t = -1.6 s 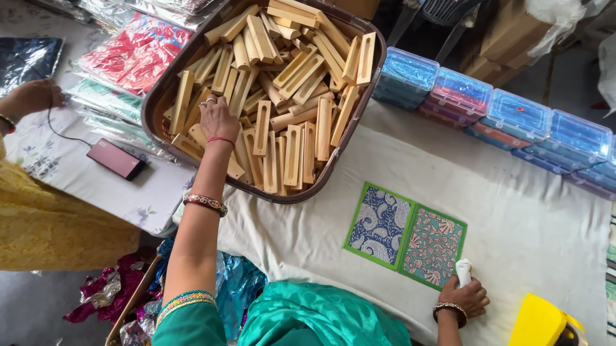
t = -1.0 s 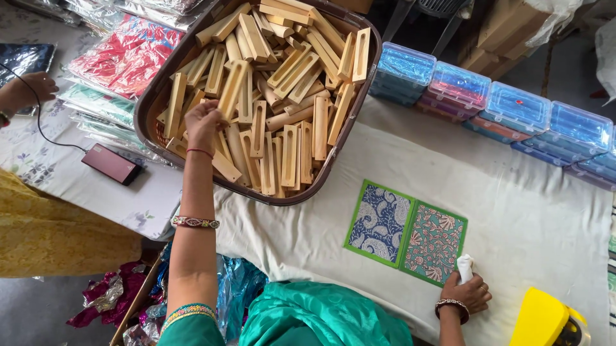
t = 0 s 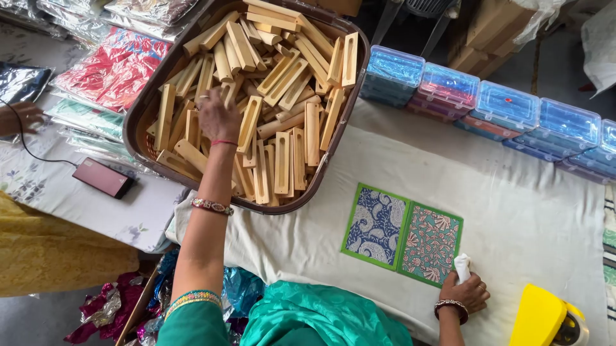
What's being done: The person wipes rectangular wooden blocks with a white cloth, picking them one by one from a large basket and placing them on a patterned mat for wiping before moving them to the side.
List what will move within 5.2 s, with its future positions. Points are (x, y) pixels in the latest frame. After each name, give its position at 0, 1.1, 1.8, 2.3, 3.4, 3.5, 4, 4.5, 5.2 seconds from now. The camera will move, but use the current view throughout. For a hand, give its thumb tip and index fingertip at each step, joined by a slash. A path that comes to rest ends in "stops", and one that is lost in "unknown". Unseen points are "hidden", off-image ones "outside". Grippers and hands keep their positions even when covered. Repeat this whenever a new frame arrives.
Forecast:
slotted wooden block: hidden hidden (234, 96) (265, 144) (259, 124) (259, 124) (269, 108) (327, 66) (335, 70)
left hand: (228, 101)/(220, 95) (283, 99)/(276, 90) (244, 113)/(234, 98) (275, 148)/(266, 135) (260, 145)/(243, 111) (258, 145)/(243, 110) (279, 124)/(259, 97) (331, 82)/(322, 73) (336, 81)/(327, 72)

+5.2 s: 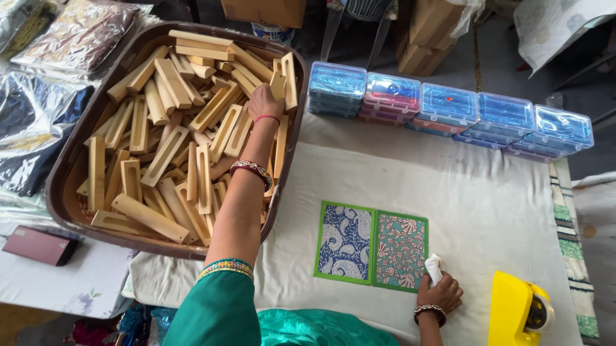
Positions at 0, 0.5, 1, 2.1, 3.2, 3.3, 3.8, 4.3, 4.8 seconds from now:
white cloth: (434, 268) (433, 270) (432, 273) (436, 276) (435, 274) (434, 275) (438, 282) (437, 275) (432, 268)
slotted wooden block: (277, 87) (261, 104) (190, 201) (222, 185) (387, 249) stops
slotted wooden block: hidden (244, 101) (219, 174) (257, 168) (354, 227) stops
bunch of wooden blocks: (202, 45) (202, 45) (202, 45) (202, 45) (202, 45) (202, 45) (201, 54) (201, 68) (225, 214)
left hand: (280, 99)/(269, 91) (262, 133)/(257, 130) (205, 203)/(199, 197) (235, 190)/(234, 181) (245, 101)/(227, 70) (238, 87)/(213, 52) (230, 89)/(213, 43) (225, 98)/(209, 74) (224, 245)/(230, 197)
right hand: (427, 274)/(443, 275) (426, 276)/(443, 277) (424, 279)/(442, 280) (428, 283)/(446, 284) (428, 280)/(443, 284) (427, 280)/(442, 285) (430, 289)/(446, 292) (428, 280)/(441, 284) (426, 274)/(439, 279)

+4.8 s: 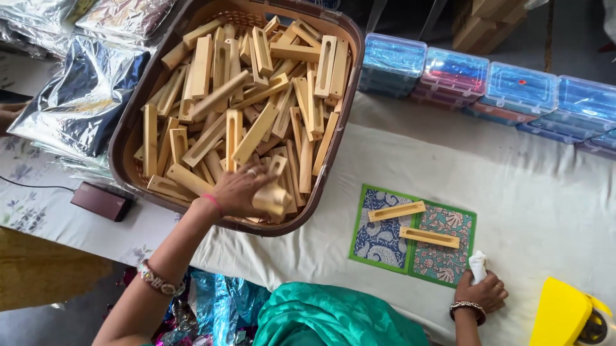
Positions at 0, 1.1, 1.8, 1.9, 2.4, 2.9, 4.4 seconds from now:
white cloth: (478, 266) (481, 272) (480, 268) (481, 270) (478, 273) (448, 256) (428, 256)
slotted wooden block: (429, 237) (429, 237) (429, 237) (429, 237) (429, 237) (438, 245) (442, 245)
bunch of wooden blocks: (270, 189) (255, 206) (255, 206) (255, 206) hidden hidden hidden
left hand: (270, 220)/(277, 173) (259, 88)/(253, 69) (260, 169)/(270, 147) (250, 145)/(249, 128) (409, 260)/(412, 242) (418, 265)/(413, 253) (414, 265)/(410, 252)
right hand: (470, 271)/(485, 279) (471, 277)/(487, 283) (472, 273)/(489, 278) (473, 275)/(490, 280) (472, 280)/(490, 281) (453, 267)/(452, 255) (434, 265)/(425, 248)

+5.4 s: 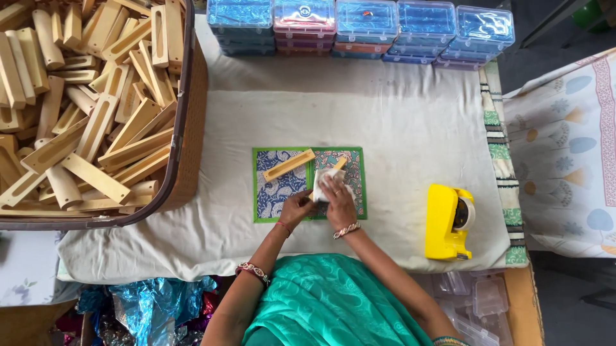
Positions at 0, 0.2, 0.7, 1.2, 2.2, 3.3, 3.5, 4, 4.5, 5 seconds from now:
white cloth: (327, 185) (320, 187) (313, 189) (312, 199) (345, 164) (323, 184) (338, 164) (314, 196) (320, 189) (318, 182)
slotted wooden block: (333, 172) (332, 170) (328, 171) (325, 171) (327, 188) (327, 179) (322, 182) (328, 177) stops
left hand: (314, 202)/(314, 195) (314, 206)/(315, 196) (298, 189)/(307, 196) (302, 189)/(305, 196) (321, 207)/(313, 201) (309, 200)/(310, 198) (305, 195)/(309, 196) stops
right hand: (336, 198)/(321, 183) (328, 199)/(315, 186) (318, 205)/(309, 185) (320, 211)/(310, 194) (350, 174)/(346, 160) (333, 191)/(320, 178) (347, 177)/(344, 159) (329, 203)/(314, 192) (332, 191)/(322, 181) (330, 190)/(316, 177)

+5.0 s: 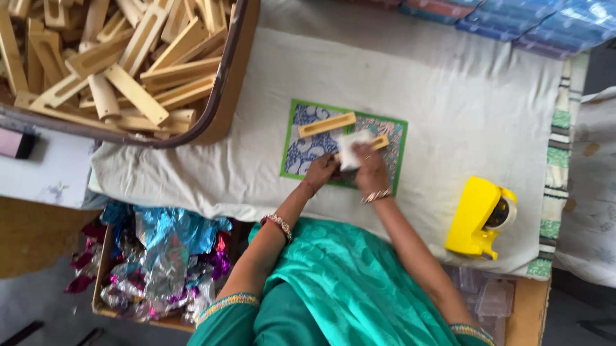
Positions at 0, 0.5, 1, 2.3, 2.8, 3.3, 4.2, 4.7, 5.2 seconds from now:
white cloth: (353, 150) (358, 143) (375, 143) (347, 147) (374, 140) (342, 161) (351, 152) (397, 122) (370, 150)
slotted wooden block: (364, 149) (358, 147) (351, 150) (351, 140) (350, 156) (353, 140) (361, 127) (370, 163) (356, 153)
left hand: (335, 161)/(336, 160) (335, 159)/(337, 159) (342, 160)/(338, 147) (323, 154)/(332, 161) (338, 161)/(343, 166) (331, 141)/(352, 152) (345, 126)/(358, 133) (374, 157)/(375, 169) (350, 139)/(359, 154)
right hand: (364, 161)/(353, 144) (368, 157)/(358, 138) (373, 154)/(376, 136) (352, 166)/(343, 145) (369, 139)/(374, 130) (342, 170)/(353, 148) (348, 164)/(363, 139) (394, 122)/(393, 119) (384, 159)/(368, 143)

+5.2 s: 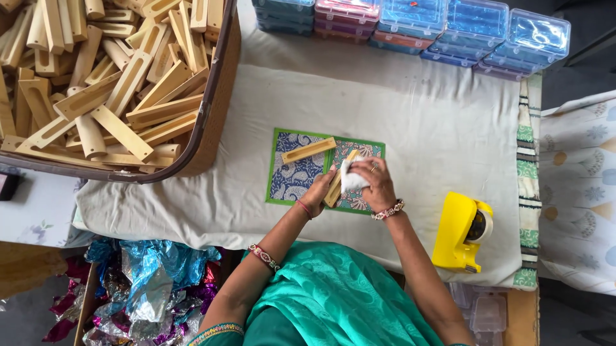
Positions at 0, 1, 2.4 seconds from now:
white cloth: (353, 176) (339, 198) (334, 197)
slotted wooden block: (341, 179) (327, 169) (349, 173)
left hand: (334, 166)/(343, 180) (322, 163)/(333, 169) (329, 169)/(348, 181)
right hand: (367, 184)/(351, 170) (341, 211)/(340, 193) (332, 210)/(336, 186)

